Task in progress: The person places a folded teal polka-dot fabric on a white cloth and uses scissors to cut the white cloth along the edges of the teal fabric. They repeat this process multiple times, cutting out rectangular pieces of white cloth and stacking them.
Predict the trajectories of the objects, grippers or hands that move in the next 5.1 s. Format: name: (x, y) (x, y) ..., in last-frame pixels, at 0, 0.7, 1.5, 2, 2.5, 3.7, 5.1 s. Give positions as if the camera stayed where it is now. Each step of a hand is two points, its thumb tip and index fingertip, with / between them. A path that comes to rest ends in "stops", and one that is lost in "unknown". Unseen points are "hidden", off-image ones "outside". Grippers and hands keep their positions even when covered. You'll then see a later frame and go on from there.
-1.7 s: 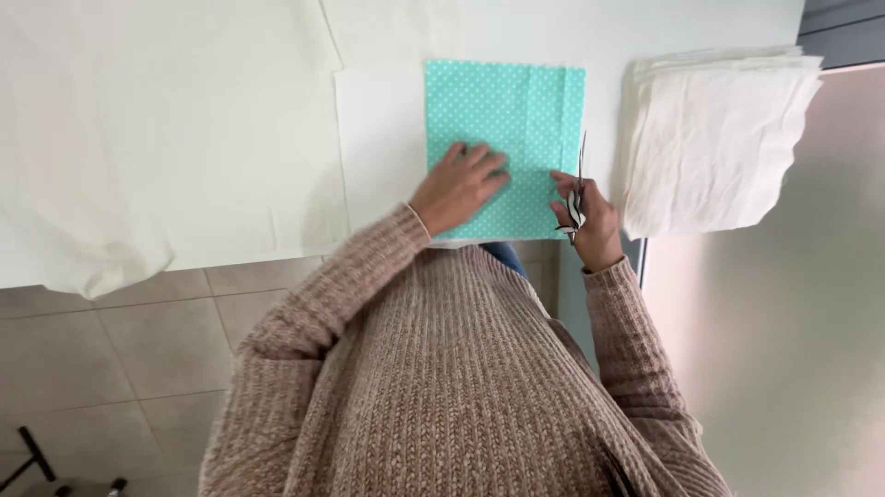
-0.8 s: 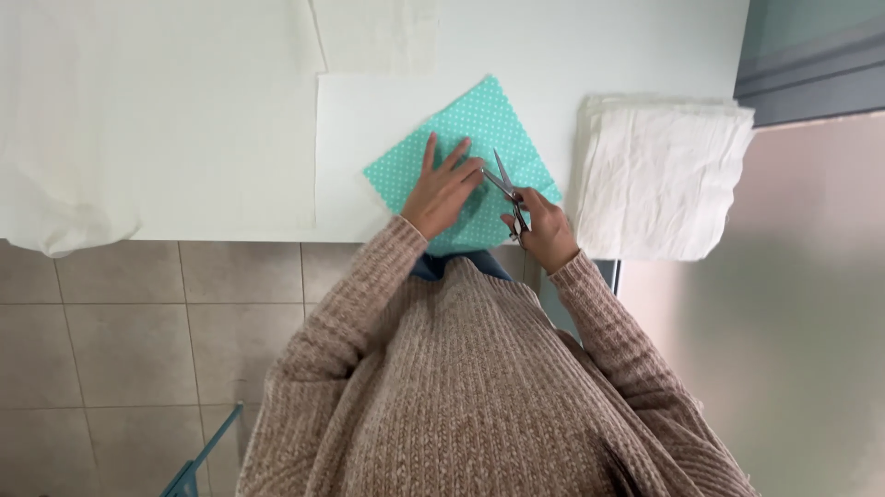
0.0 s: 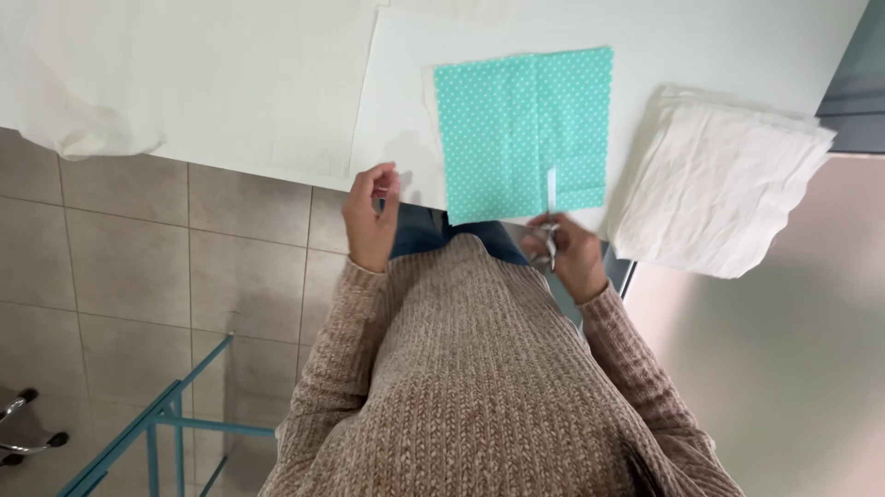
teal polka-dot fabric square: (524, 135) (481, 149) (399, 147) (380, 121) (382, 127) (378, 126) (378, 133)
metal scissors: (550, 224) (456, 285) (442, 290) (444, 277) (448, 258) (452, 249) (453, 221)
small white cloth square: (520, 135) (478, 150) (419, 133) (384, 123) (385, 128) (381, 128) hidden
left hand: (401, 183)/(398, 164) (419, 184)/(435, 181) (427, 185)/(453, 153) (440, 155)/(442, 110) (439, 162)/(444, 117) stops
right hand: (520, 241)/(531, 223) (431, 302)/(443, 291) (432, 323)/(434, 284) (426, 297)/(431, 288) (424, 270)/(429, 270) (427, 260)/(433, 270) (425, 232)/(432, 238)

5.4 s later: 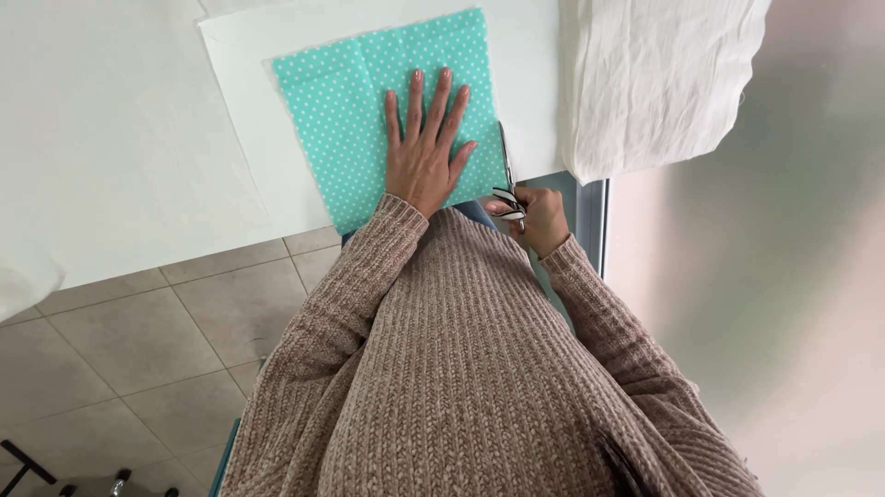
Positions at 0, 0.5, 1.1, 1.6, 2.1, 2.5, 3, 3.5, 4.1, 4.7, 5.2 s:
teal polka-dot fabric square: (396, 119) (393, 117) (393, 115) (395, 114) (397, 116) (398, 117) (401, 116) (406, 120) (412, 126) (427, 126) (550, 190)
metal scissors: (510, 179) (504, 167) (503, 146) (500, 133) (501, 123) (501, 112) (503, 102) (525, 138) outside outside outside
left hand: (478, 139)/(465, 86) (475, 137)/(462, 83) (476, 136)/(463, 82) (479, 136)/(465, 82) (480, 136)/(467, 84) (484, 138)/(469, 85) (485, 137)/(470, 85) (479, 135)/(477, 85) (489, 146)/(483, 88) (431, 66)/(423, 22) (461, 174)/(471, 157)
right hand: (488, 206)/(494, 211) (485, 194)/(492, 199) (484, 177)/(492, 187) (481, 164)/(490, 176) (481, 155)/(491, 167) (480, 145)/(488, 155) (478, 134)/(488, 145) (520, 159)/(514, 139) outside outside (607, 211)/(614, 194)

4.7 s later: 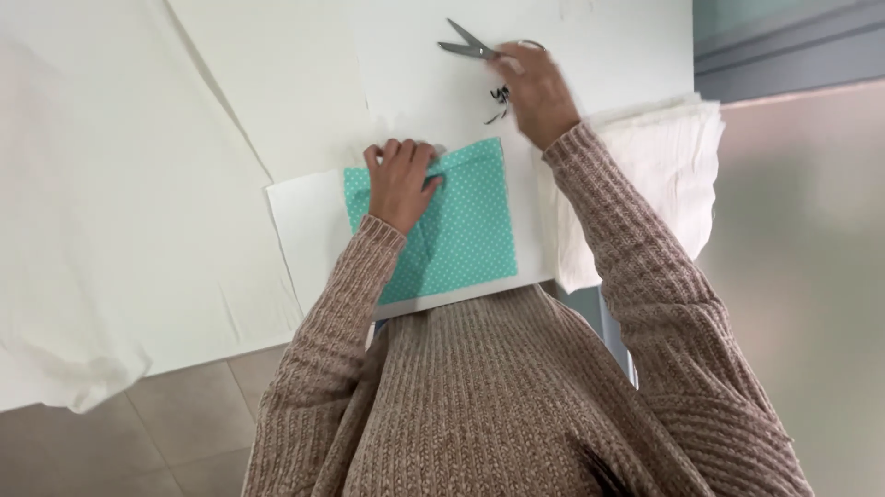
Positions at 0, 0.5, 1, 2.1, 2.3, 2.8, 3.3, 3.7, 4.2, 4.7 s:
teal polka-dot fabric square: (436, 224) (538, 273) (637, 241) (729, 320) (531, 250) (502, 235) (498, 250) (483, 281) (472, 289) (482, 305)
metal scissors: (487, 52) (525, 51) (525, 51) (525, 51) (525, 51) (525, 51) (525, 51) (525, 51) hidden hidden
small white cloth square: hidden (558, 245) (678, 240) (604, 219) stops
large white cloth sheet: (145, 159) (145, 159) (145, 159) (145, 159) (145, 159) (201, 116) (216, 154) (238, 150) (234, 213) (253, 218)
left hand: (439, 180)/(431, 151) (461, 260)/(469, 246) (577, 210)/(568, 195) (486, 170)/(485, 144) (240, 166)/(224, 140) (197, 173)/(177, 139) (228, 220)/(208, 176) (236, 275)/(215, 235) (303, 261)/(293, 222) (316, 267)/(308, 228)
right hand: (505, 97)/(484, 67) (594, 292)/(598, 277) (697, 206)/(714, 212) (747, 248)/(743, 248) (472, 178)/(458, 159) (479, 160)/(473, 128) (483, 180)/(480, 147) (487, 253)/(487, 250) (468, 265)/(468, 262) (484, 285)/(472, 262)

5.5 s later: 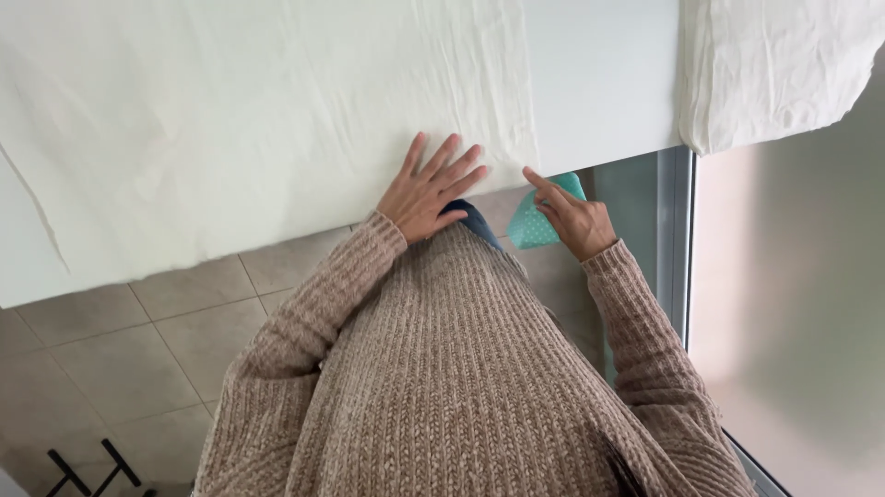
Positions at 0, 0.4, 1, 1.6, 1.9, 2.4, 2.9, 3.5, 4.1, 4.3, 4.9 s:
teal polka-dot fabric square: (542, 215) (536, 222) (460, 150) (445, 83) (454, 78) (445, 80) (454, 91) (458, 88) (461, 99) (462, 97) (483, 99)
large white cloth sheet: (270, 110) (264, 88) stops
left hand: (473, 212)/(486, 164) (518, 243)/(527, 225) (386, 114)/(386, 126) (379, 115)/(361, 89) (396, 142)/(373, 110) (392, 140)/(362, 101) (377, 76)/(358, 32) (380, 67)/(360, 22) (372, 52)/(359, 13) (417, 63)/(425, 21) (474, 92)/(469, 42)
right hand: (539, 201)/(540, 200) (525, 254)/(543, 212) (532, 141)/(544, 80) (519, 117)/(558, 52) (537, 128)/(564, 73) (528, 130)/(552, 76) (525, 46)/outside (530, 48)/outside (535, 22)/outside (487, 47)/outside outside

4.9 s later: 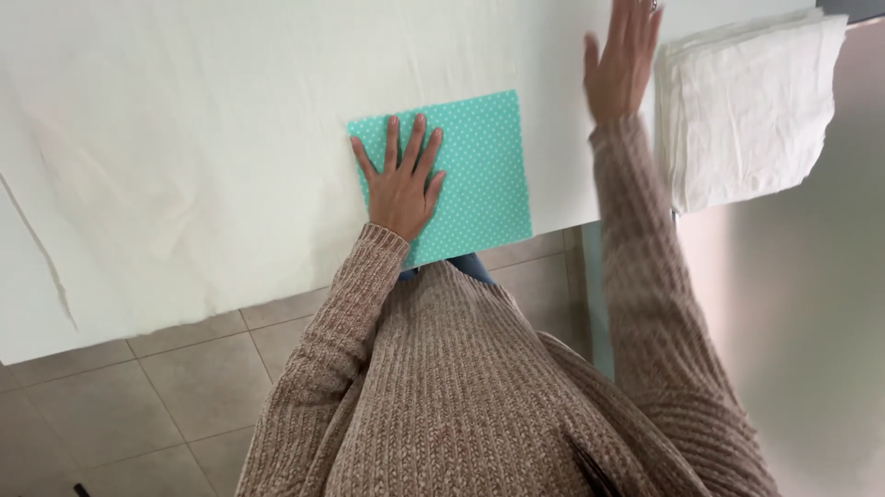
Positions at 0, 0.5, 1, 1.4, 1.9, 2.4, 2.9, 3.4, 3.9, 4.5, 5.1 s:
metal scissors: hidden (674, 13) (477, 243) (423, 323) (400, 320) (401, 314) (395, 303) (392, 290) (390, 273) (390, 252) (391, 235)
large white cloth sheet: (256, 152) (256, 152) (256, 152) (203, 214) (205, 231) (205, 239) (206, 239) (201, 243) (200, 236) (195, 229) (200, 221)
left hand: (445, 170)/(437, 128) (278, 257)/(285, 249) (356, 255)/(356, 253) (370, 290)/(374, 290) (383, 309)/(392, 311) (386, 309)/(388, 319) (388, 309)/(395, 313) (388, 310)/(391, 315) (390, 307)/(392, 314) stops
right hand: (585, 31)/outside (683, 21)/(693, 7) (490, 244)/(473, 241) (410, 356)/(412, 337) (383, 346)/(393, 340) (383, 337)/(394, 339) (380, 323)/(391, 336) (376, 308)/(391, 327) (372, 292)/(391, 314) (372, 272)/(388, 292) (375, 254)/(392, 276)

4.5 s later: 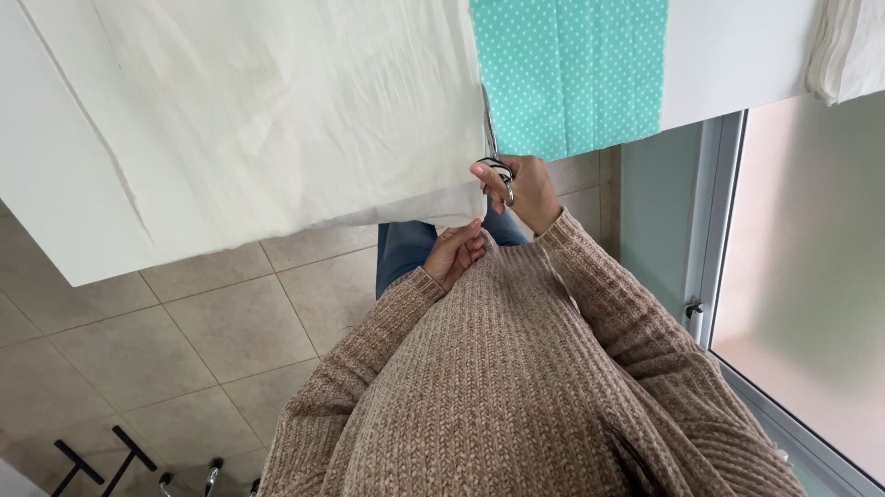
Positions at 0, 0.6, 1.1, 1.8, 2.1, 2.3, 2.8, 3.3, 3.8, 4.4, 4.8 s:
metal scissors: (492, 145) (496, 124) (502, 108) (499, 73) (502, 61) (504, 48) (504, 34) (551, 96) (617, 31) (607, 27) (625, 16)
large white cloth sheet: (290, 110) (291, 105) (295, 99) (295, 97) (296, 96) (298, 93) (300, 94) (306, 157) stops
left hand: (476, 223)/(475, 229) (477, 224)/(476, 230) (477, 225)/(476, 233) (477, 229)/(480, 236) (480, 229)/(484, 234) (480, 228)/(484, 232) (484, 226)/(489, 229) (459, 241)/(459, 232) (500, 136)/(479, 90) (507, 123)/(487, 77) (507, 119)/(488, 74)
right hand: (473, 168)/(487, 193) (478, 147)/(493, 174) (482, 129)/(496, 158) (475, 95)/(491, 125) (478, 83)/(493, 115) (477, 69)/(494, 102) (476, 53)/(497, 90) (544, 136)/(554, 127) (643, 67)/(636, 44) (637, 62)/(622, 42) (652, 55)/(649, 29)

